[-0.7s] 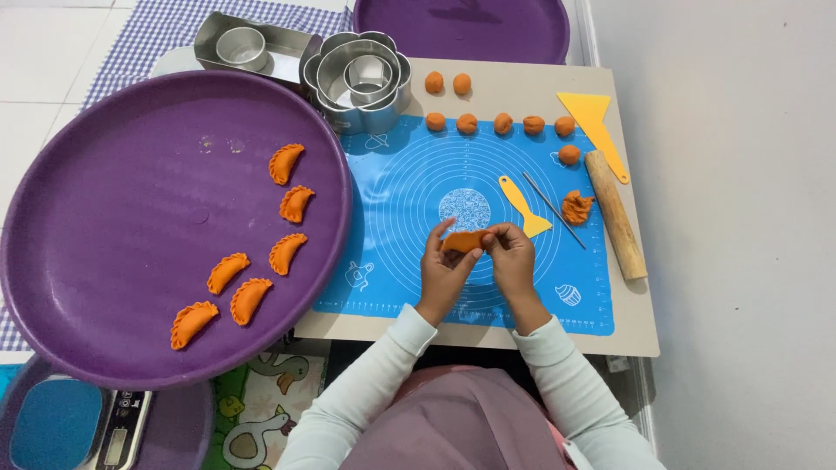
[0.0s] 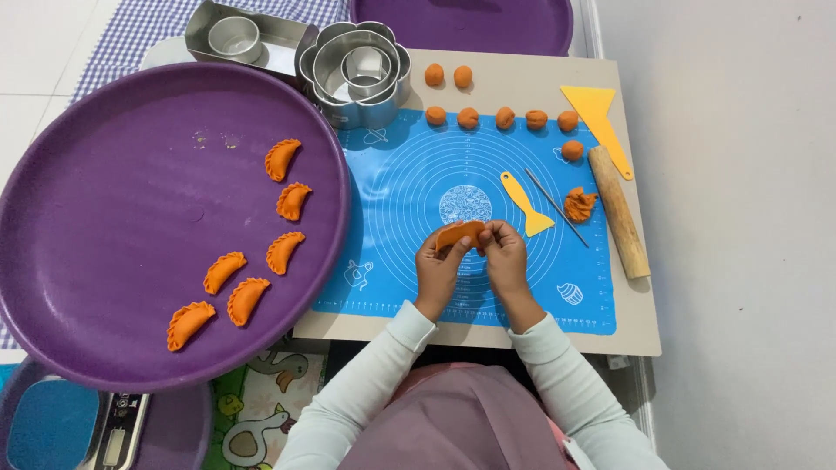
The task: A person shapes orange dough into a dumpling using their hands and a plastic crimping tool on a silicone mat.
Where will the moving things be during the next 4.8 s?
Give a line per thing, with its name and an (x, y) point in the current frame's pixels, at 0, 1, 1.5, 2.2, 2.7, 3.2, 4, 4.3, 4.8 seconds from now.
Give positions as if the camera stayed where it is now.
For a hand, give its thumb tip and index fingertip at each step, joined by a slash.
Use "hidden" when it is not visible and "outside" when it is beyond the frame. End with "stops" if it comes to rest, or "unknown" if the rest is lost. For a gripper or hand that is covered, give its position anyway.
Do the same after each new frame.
right hand: (482, 226)/(478, 233) (492, 224)/(481, 222) (494, 227)/(479, 222) (494, 221)/(483, 218) (495, 221)/(480, 214) (485, 222)/(480, 233) (486, 224)/(480, 236) (486, 224)/(476, 213) (493, 218)/(479, 211)

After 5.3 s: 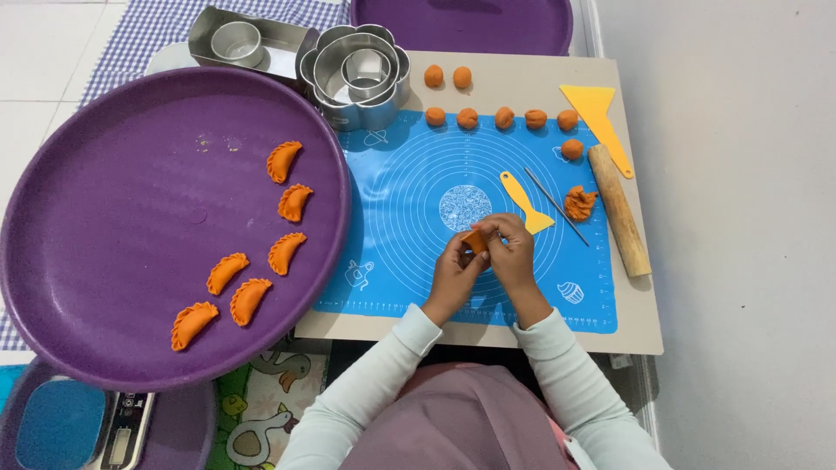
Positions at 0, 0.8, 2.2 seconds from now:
right hand: (481, 220)/(475, 228) (476, 222)/(472, 217) (464, 226)/(462, 213)

